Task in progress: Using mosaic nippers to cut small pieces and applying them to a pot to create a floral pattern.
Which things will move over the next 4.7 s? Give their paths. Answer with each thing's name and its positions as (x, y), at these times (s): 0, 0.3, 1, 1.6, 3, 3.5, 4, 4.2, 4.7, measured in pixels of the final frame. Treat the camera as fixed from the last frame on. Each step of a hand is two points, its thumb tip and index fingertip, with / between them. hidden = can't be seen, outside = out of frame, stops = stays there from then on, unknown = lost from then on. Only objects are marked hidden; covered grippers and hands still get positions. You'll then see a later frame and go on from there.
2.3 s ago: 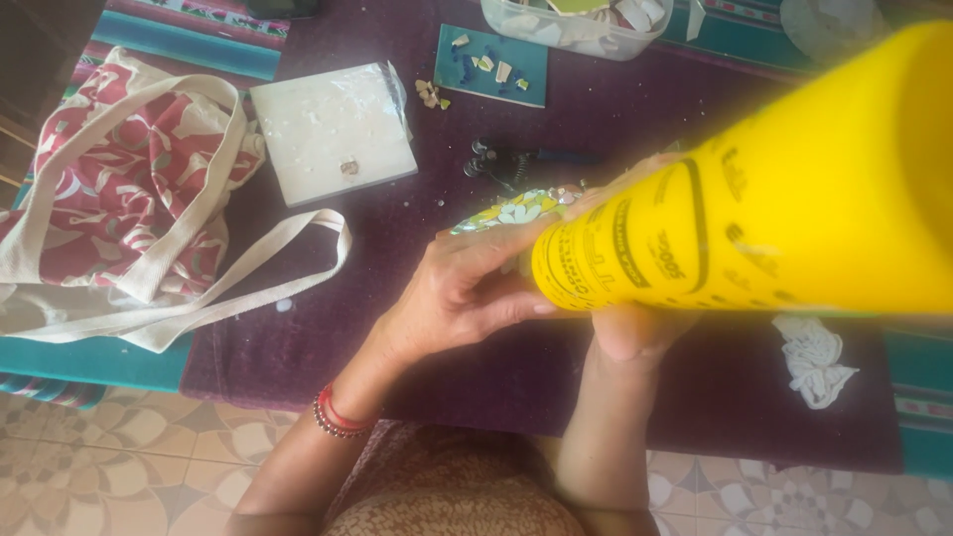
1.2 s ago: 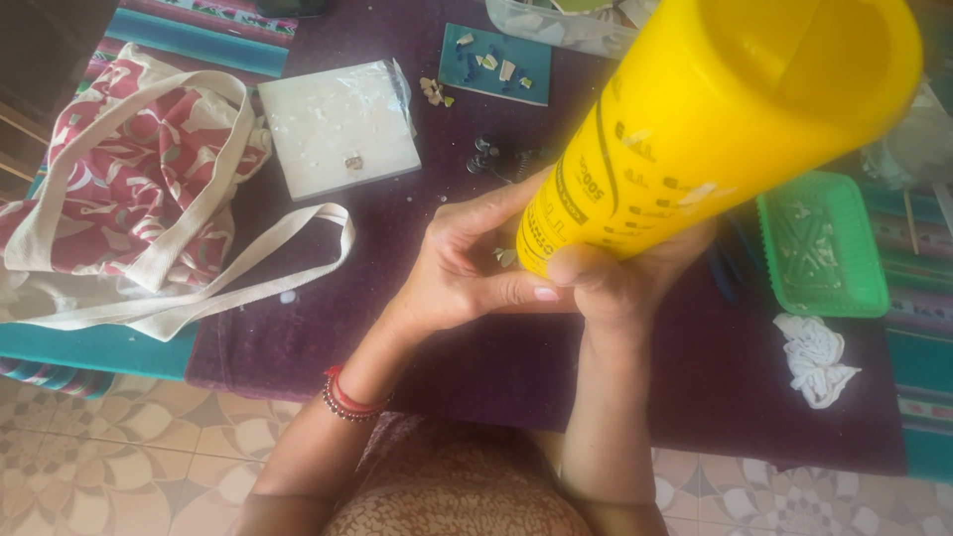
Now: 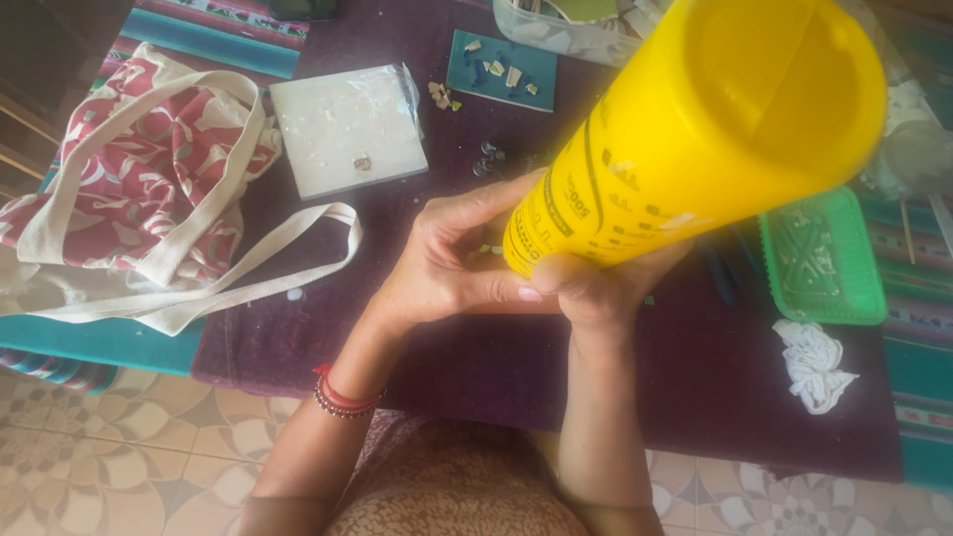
yellow glue bottle: (677, 149) (689, 157) (747, 164) (757, 164) (770, 172) (738, 179) (724, 170) (725, 164) (728, 200)
left hand: (541, 299)/(543, 177) (545, 309)/(552, 184) (574, 307)/(592, 184) (581, 296)/(606, 179) (592, 303)/(623, 179) (568, 301)/(596, 184) (565, 305)/(594, 187) (567, 304)/(596, 184) (604, 301)/(614, 124)
right hand: (558, 262)/(700, 156) (571, 272)/(715, 173) (619, 264)/(766, 161) (630, 252)/(753, 155) (647, 256)/(788, 172) (623, 254)/(744, 171) (612, 248)/(739, 154) (614, 246)/(729, 153) (637, 206)/(691, 129)

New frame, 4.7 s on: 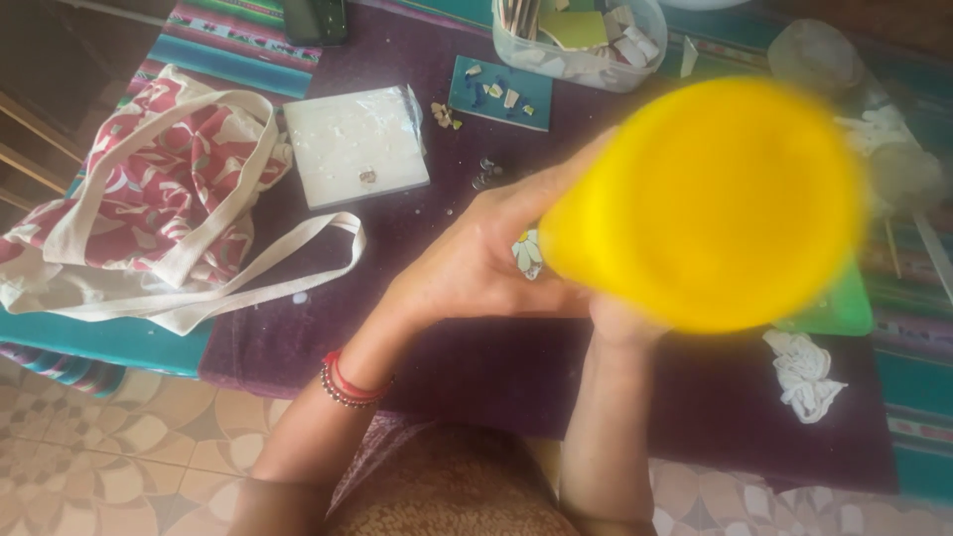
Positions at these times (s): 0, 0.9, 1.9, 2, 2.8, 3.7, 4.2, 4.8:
yellow glue bottle: (700, 208) (662, 30) (569, 80) stops
wheeled mosaic nippers with blue handles: (494, 174) (494, 174) (494, 174) (494, 174) (494, 174) (494, 174) (547, 139) (534, 118)
left hand: (590, 303)/(596, 141) (590, 123)/outside (563, 138)/(547, 60) (566, 141)/(551, 62) (513, 208)/(523, 166) (535, 199)/(544, 175) (545, 193)/(551, 177) (523, 189)/(526, 145)
right hand: (618, 215)/(668, 146) (602, 102)/outside (544, 130)/(573, 73) (537, 132)/(559, 87) (523, 211)/(536, 152) (530, 219)/(549, 157) (550, 226)/(563, 153) (549, 197)/(551, 168)

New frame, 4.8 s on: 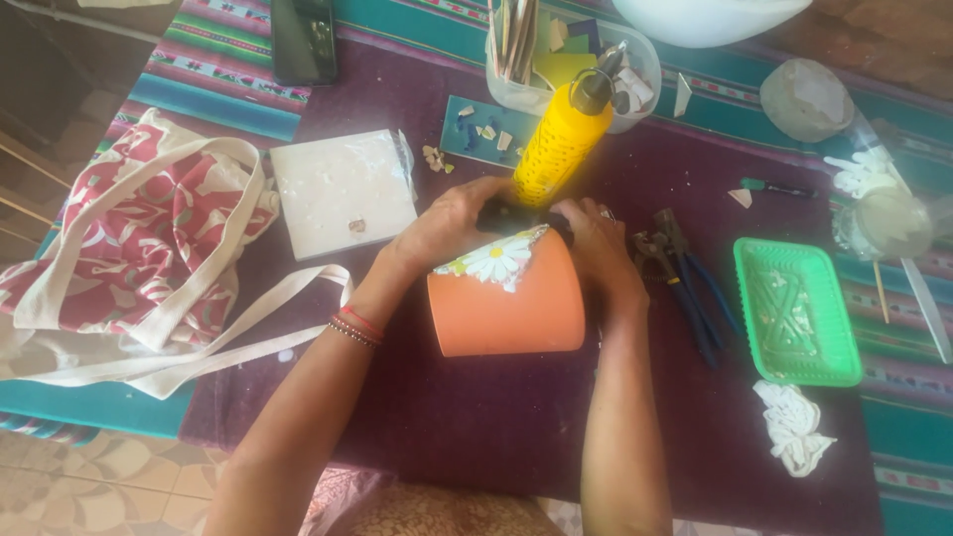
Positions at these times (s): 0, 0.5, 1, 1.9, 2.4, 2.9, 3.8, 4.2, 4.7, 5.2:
wheeled mosaic nippers with blue handles: (529, 219) (541, 230) (549, 235) (591, 207) (606, 316) (546, 352) (551, 285) (532, 267) (506, 252) (509, 278)
small tile fragment: hidden hidden hidden (541, 203) (520, 233) (528, 250) (516, 209) (497, 212) (475, 215) (478, 234)
left hand: (517, 242)/(520, 198) (500, 259)/(489, 247) (492, 250)/(475, 249) (536, 219)/(537, 213) (514, 258)/(513, 230) (518, 269)/(517, 243) (510, 220)/(512, 204) (504, 228)/(501, 183) (478, 233)/(477, 190) (485, 242)/(494, 220)
right hand: (542, 248)/(545, 217) (549, 257)/(553, 218) (545, 261)/(552, 218) (572, 221)/(582, 173) (571, 332)/(559, 329) (530, 389)/(517, 382) (521, 353)/(513, 344) (516, 367)/(506, 353) (491, 371)/(484, 358) (485, 387)/(480, 373)

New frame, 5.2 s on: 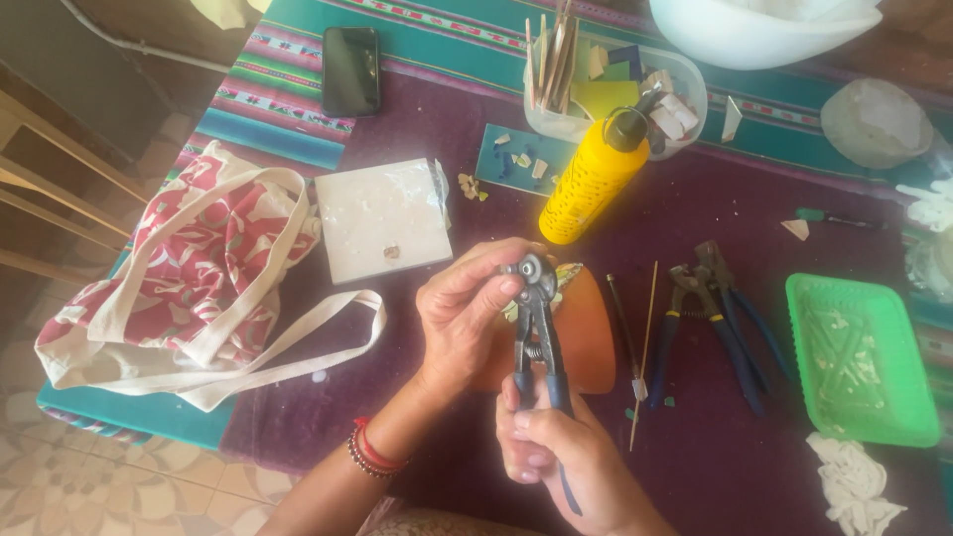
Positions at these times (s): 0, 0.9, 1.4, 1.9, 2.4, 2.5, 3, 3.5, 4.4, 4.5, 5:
wheeled mosaic nippers with blue handles: (536, 331) (542, 339) (546, 337) (544, 335) (547, 333) (548, 332) (549, 334) (548, 334) (550, 326) (548, 326) (558, 328)
small tile fragment: (511, 270) (511, 276) (516, 273) (518, 273) (519, 272) (520, 271) (527, 270) (525, 265) (521, 257) (520, 249) (526, 274)
left hand: (518, 278)/(528, 256) (520, 288)/(526, 261) (525, 286)/(536, 261) (521, 282)/(536, 260) (523, 280)/(535, 257) (523, 281)/(533, 256) (531, 282)/(546, 259) (528, 279)/(538, 261) (521, 266)/(534, 248) (512, 255)/(527, 239) (508, 244)/(514, 234)
right hand: (514, 422)/(510, 406) (527, 437)/(508, 415) (527, 427)/(525, 417) (522, 426)/(524, 413) (525, 424)/(525, 412) (526, 425)/(521, 415) (539, 439)/(521, 406) (526, 426)/(524, 409) (531, 419)/(528, 411) (532, 419)/(524, 409) (543, 415)/(527, 413)

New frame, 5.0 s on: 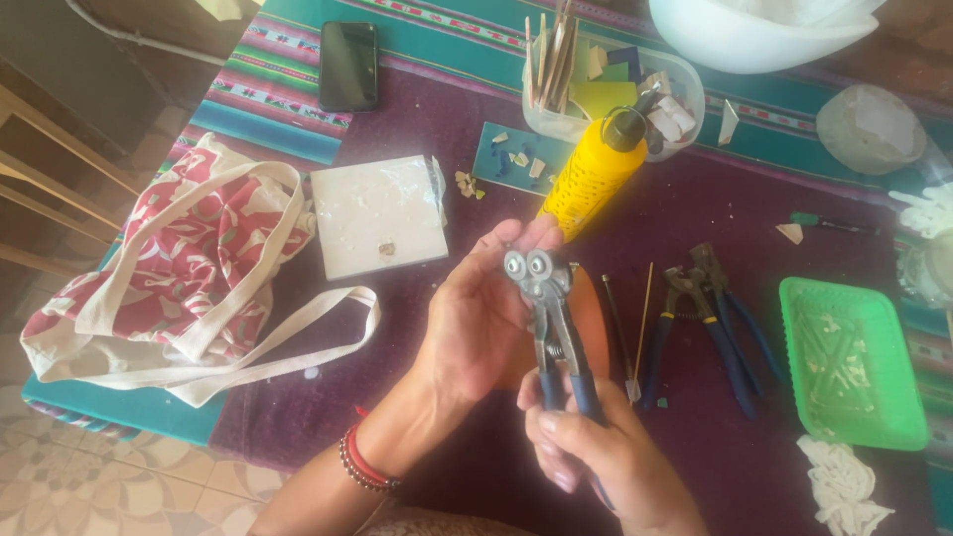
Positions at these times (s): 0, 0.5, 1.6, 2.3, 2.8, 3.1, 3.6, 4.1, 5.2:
wheeled mosaic nippers with blue handles: (554, 328) (567, 254) (631, 242) (652, 233) (612, 239) (566, 266) (525, 280) (528, 279) (499, 300)
small tile fragment: (522, 272) (527, 296) (546, 269) (553, 273) (541, 258) (521, 236) (495, 211) (497, 214) hidden
left hand: (505, 242)/(512, 232) (463, 247)/(546, 258) (517, 249)/(530, 263) (556, 280)/(562, 263) (531, 262)/(538, 254) (512, 243)/(522, 235) (485, 226)/(492, 213) (489, 227)/(491, 213) (458, 185)/(497, 233)
right hand: (538, 415)/(522, 412) (538, 311)/(552, 302) (553, 270)/(554, 275) (564, 269)/(558, 271) (550, 302)/(546, 302) (521, 344)/(522, 323) (499, 362)/(482, 346) (502, 365)/(491, 358) (480, 376)/(508, 391)

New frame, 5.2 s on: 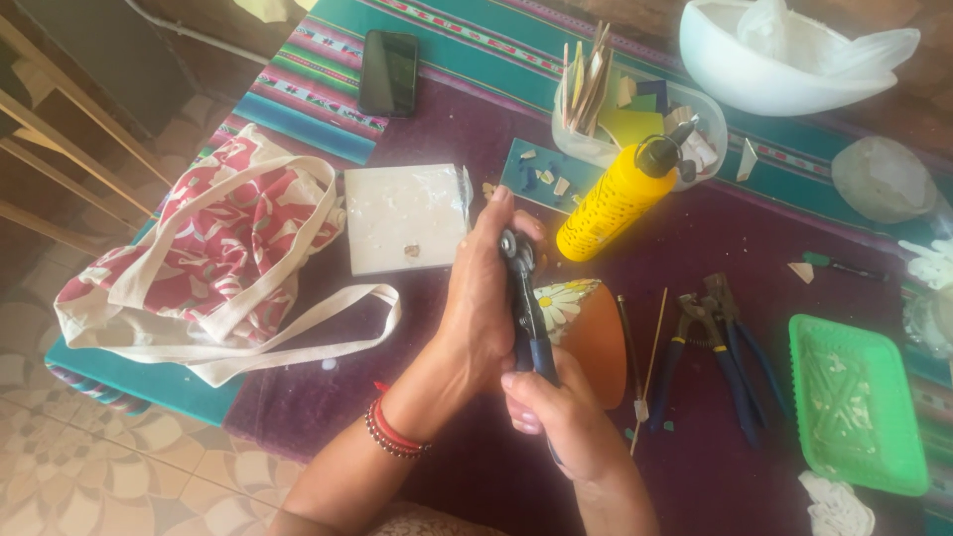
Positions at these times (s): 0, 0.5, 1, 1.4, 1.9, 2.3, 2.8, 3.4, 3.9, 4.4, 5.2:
wheeled mosaic nippers with blue handles: (529, 307) (534, 283) (536, 335) (548, 356) (552, 249) (518, 238) (518, 241) (618, 212) (632, 218) (576, 318) (577, 321)
small tile fragment: hidden hidden hidden hidden (538, 279) (547, 274) (558, 268) (572, 261) (559, 258) (538, 248) hidden
left hand: (504, 193)/(537, 242) (496, 168)/(531, 206) (496, 227)/(537, 260) (498, 247)/(545, 268) (481, 237)/(554, 205) (489, 245)/(551, 213) (513, 240)/(552, 218) (560, 255)/(576, 251) (555, 266)/(553, 248) (533, 260)/(532, 247) (521, 262)/(526, 240)
right hand: (504, 379)/(531, 395) (527, 367)/(530, 355) (532, 417)/(537, 412) (546, 440)/(549, 434) (551, 318)/(558, 313) (530, 297)/(550, 293) (545, 303)/(554, 287) (574, 259)/(577, 308) (589, 279)/(587, 313) (568, 390)/(553, 387) (568, 401)/(556, 396)

